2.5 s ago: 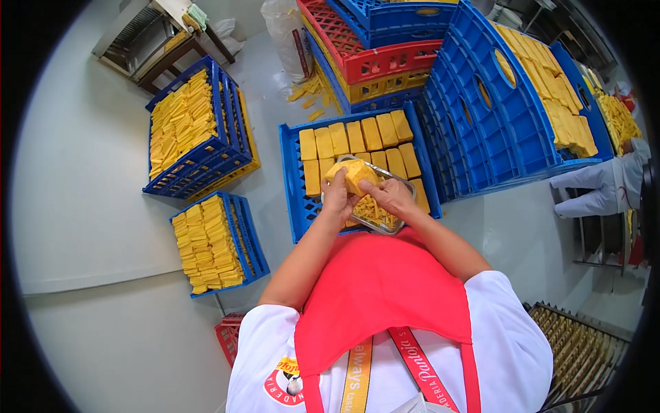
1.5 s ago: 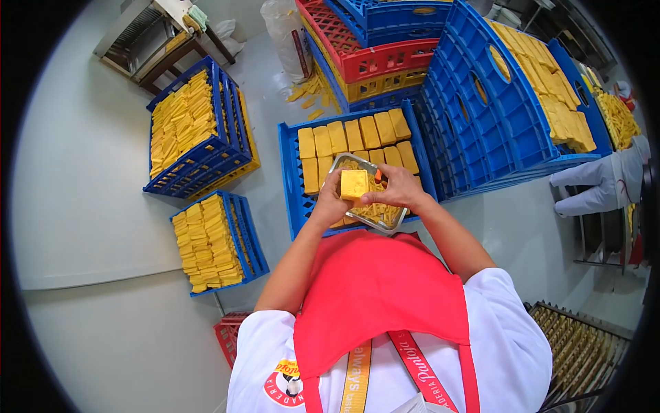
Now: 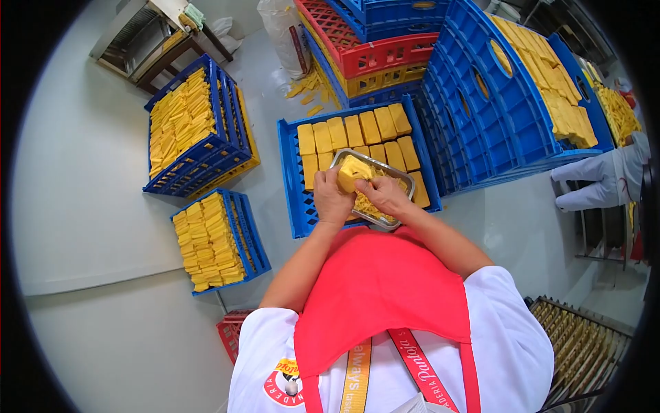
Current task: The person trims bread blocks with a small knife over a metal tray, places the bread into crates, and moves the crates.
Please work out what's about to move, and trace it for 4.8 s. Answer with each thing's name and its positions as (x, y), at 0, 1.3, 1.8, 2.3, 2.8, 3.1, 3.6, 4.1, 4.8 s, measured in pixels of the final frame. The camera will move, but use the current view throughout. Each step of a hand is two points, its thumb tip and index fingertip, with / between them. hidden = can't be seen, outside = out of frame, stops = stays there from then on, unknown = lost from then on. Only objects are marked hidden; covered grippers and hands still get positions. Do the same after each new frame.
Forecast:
yellow bread block: (353, 172) (344, 186) (343, 182) (335, 186) (302, 206) (303, 205) (307, 201) (308, 212) (308, 212)
small orange-handled knife: hidden (377, 173) (370, 183) (363, 190) (398, 177) (393, 176) (385, 210) (395, 218) (398, 206)
metal tray of bread trimmings: (373, 191) (373, 191) (373, 191) (373, 191) (356, 184) (352, 185) (356, 181) (367, 176) (376, 176)
left hand: (352, 188)/(340, 166) (335, 170)/(352, 174) (345, 172)/(358, 177) (324, 180)/(333, 178) (314, 217)/(303, 199) (311, 213)/(306, 202) (316, 215)/(312, 203) (319, 177)/(313, 169) (299, 160)/(298, 161)
right hand: (356, 185)/(370, 197) (363, 200)/(385, 180) (358, 206)/(377, 190) (349, 201)/(371, 198) (406, 157)/(395, 162) (397, 156)/(386, 159) (381, 180)/(377, 193) (386, 191)/(384, 203) (390, 175)/(387, 187)

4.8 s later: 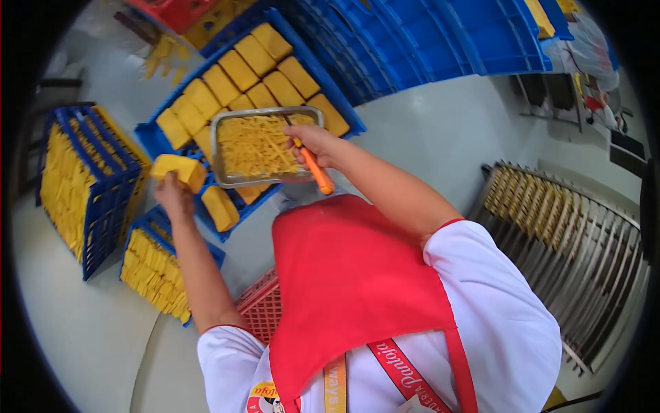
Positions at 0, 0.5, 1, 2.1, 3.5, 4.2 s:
yellow bread block: (178, 171) (239, 168) (177, 179) (236, 189) (217, 170) (251, 172)
small orange-handled knife: (311, 163) (318, 172) (286, 171) (282, 173) (312, 180) (288, 160)
left hand: (173, 169)/(174, 166) (214, 164)/(230, 157) (156, 187)/(190, 165) (212, 183)/(232, 177) (238, 184)/(202, 169) (254, 185)/(229, 167)
right hand: (283, 129)/(287, 145) (263, 152)/(279, 157) (258, 189)/(272, 173) (261, 226)/(273, 175) (260, 179)/(284, 177) (266, 210)/(279, 164)

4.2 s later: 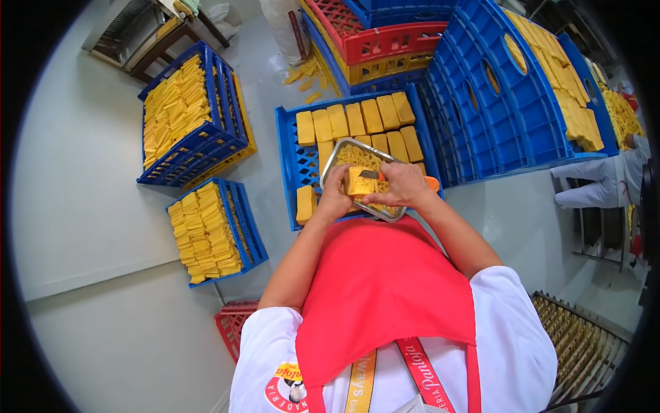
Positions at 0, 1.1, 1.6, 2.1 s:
yellow bread block: (360, 182) (326, 180) (298, 161) (303, 162)
small orange-handled knife: (397, 179) (407, 184) (416, 207) (381, 207)
left hand: (359, 190)/(352, 166) (334, 186)/(311, 166) (310, 169)/(289, 153) (310, 201)/(297, 190)
right hand: (366, 202)/(388, 180) (397, 186)/(407, 185) (404, 202)/(411, 198) (371, 201)/(375, 201)

